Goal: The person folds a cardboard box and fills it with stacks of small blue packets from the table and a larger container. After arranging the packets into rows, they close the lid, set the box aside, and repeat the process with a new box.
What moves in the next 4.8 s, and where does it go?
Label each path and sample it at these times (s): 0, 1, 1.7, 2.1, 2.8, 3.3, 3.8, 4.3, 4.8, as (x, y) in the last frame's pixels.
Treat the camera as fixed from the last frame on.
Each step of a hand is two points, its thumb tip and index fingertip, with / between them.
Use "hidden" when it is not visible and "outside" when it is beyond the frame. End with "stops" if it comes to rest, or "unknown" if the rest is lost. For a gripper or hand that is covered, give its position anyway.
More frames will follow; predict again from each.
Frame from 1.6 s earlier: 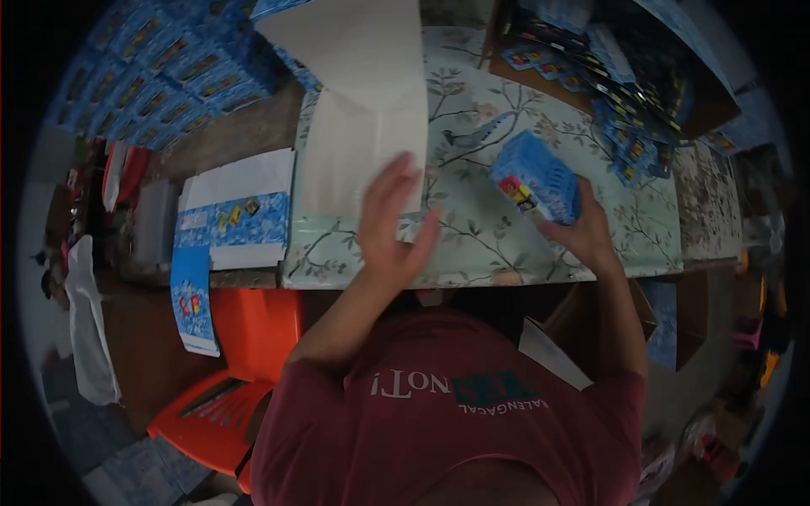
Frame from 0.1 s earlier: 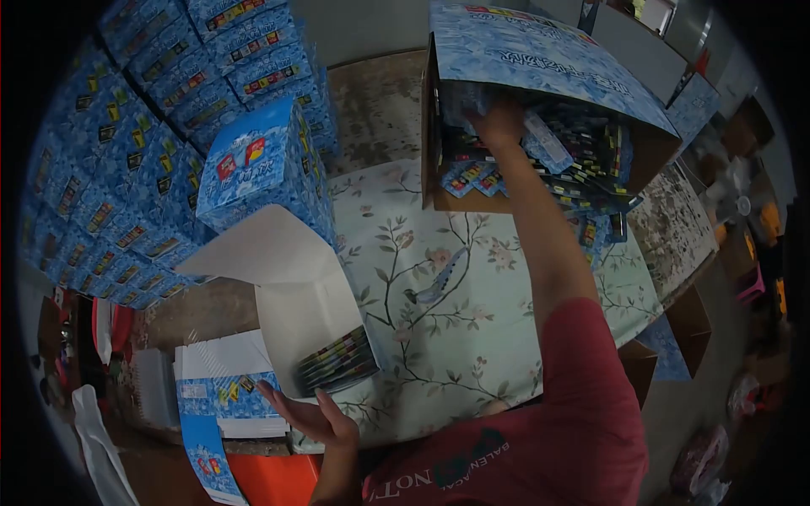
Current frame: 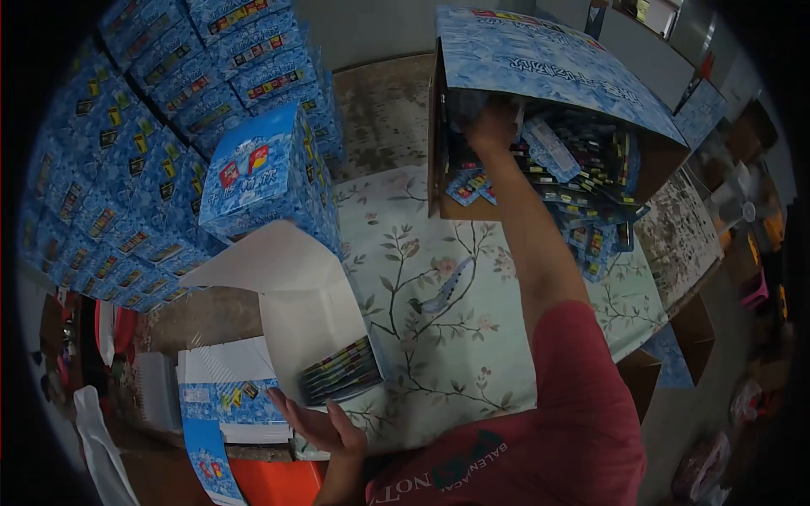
stack of blue packets: (481, 111) (517, 114) (477, 339) (490, 333) (458, 326) (462, 334) (508, 344) stops
blue packet: hidden hidden (498, 220) (488, 229) (480, 318) hidden hidden hidden hidden
blue packet: hidden hidden (500, 374) (500, 374) (500, 374) (558, 320) hidden hidden hidden
blue packet: (552, 148) (552, 148) (552, 148) (552, 148) (552, 148) (552, 148) (549, 152) (531, 166) hidden
left hand: (325, 405)/(282, 398) (366, 410)/(352, 394) (477, 358)/(445, 306) (476, 358)/(457, 322) (461, 330)/(445, 314) (455, 362)/(437, 331) (483, 366)/(488, 334) (485, 366)/(489, 334) (492, 364)/(491, 330)
right hand: (457, 118)/(496, 90) (507, 109)/(535, 103) (495, 349)/(485, 320) (482, 225)/(506, 213) (479, 314)/(482, 298) (569, 312)/(575, 310) (551, 170)/(565, 158) (548, 194)/(556, 182) (609, 183)/(626, 171)

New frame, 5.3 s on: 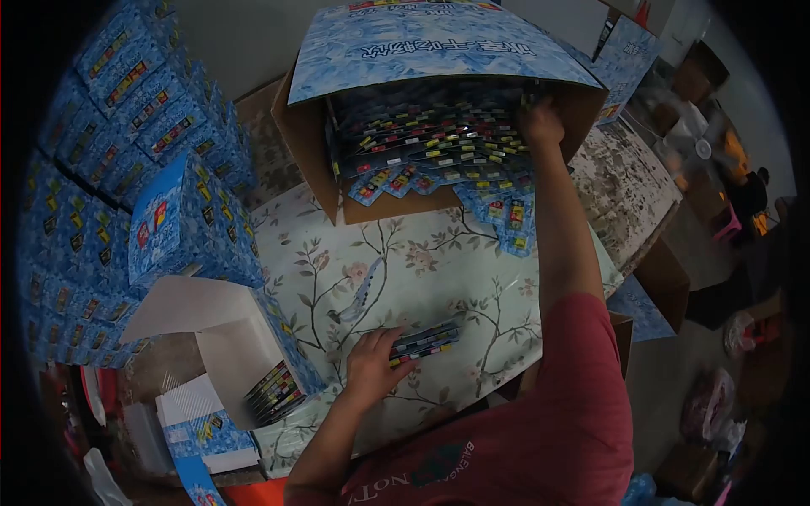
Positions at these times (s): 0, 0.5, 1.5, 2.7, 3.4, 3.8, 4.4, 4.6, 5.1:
stack of blue packets: (421, 344) (420, 341) (417, 370) (417, 359) (436, 357) (419, 350) (218, 340) (248, 338) (266, 361)
stack of blue packets: (532, 104) (552, 137) (412, 330) (414, 331) (428, 309) (427, 289) stops
left hand: (413, 363)/(402, 329) (412, 364)/(401, 335) (403, 392)/(390, 356) (414, 384)/(370, 310) (418, 382)/(397, 337) (413, 382)/(395, 339) (280, 392)/(260, 379) (284, 392)/(262, 379) (294, 401)/(278, 393)
right hand: (516, 110)/(544, 99) (572, 133)/(593, 123) (414, 324)/(408, 312) (439, 394)/(433, 321) (444, 319)/(441, 308) (431, 390)/(430, 335) (234, 381)/(217, 318) (264, 363)/(241, 317) (224, 369)/(244, 351)

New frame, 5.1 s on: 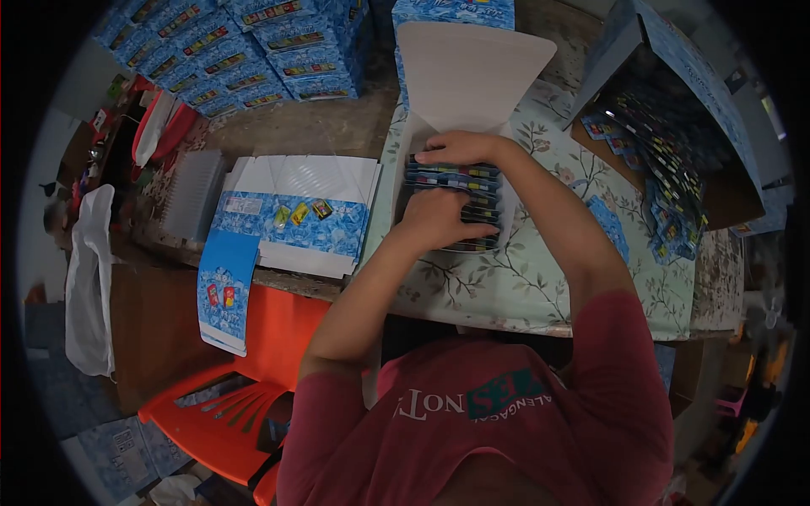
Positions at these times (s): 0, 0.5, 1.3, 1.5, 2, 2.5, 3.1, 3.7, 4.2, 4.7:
open blue and white cardboard box: (456, 167) (456, 167) (456, 167) (456, 167) (456, 167) (509, 212) (467, 193) stops
stack of blue packets: (456, 183) (492, 231) stops
stack of blue packets: (609, 228) (600, 241) (573, 201) (488, 132) (457, 177) (504, 210) (482, 190) stops
small bunch of blue packets: hidden hidden hidden hidden hidden hidden (679, 242) (607, 241) (569, 273) (495, 120)
left hand: (493, 233)/(458, 218) (496, 186)/(474, 160) (497, 205)/(453, 185) (483, 207)/(446, 178) (423, 163)/(398, 149) (465, 181)/(457, 192) (411, 189)/(405, 190) (584, 253)/(573, 246) (554, 279)/(556, 250) (486, 184)/(483, 159)
right hand: (414, 159)/(431, 161) (610, 206)/(624, 194) (585, 203)/(599, 179) (502, 134)/(523, 106) (442, 153)/(455, 132) (475, 190)/(488, 180) (678, 243)/(682, 249) (615, 249)/(604, 241) (587, 278)/(591, 257) (538, 128)/(542, 117)

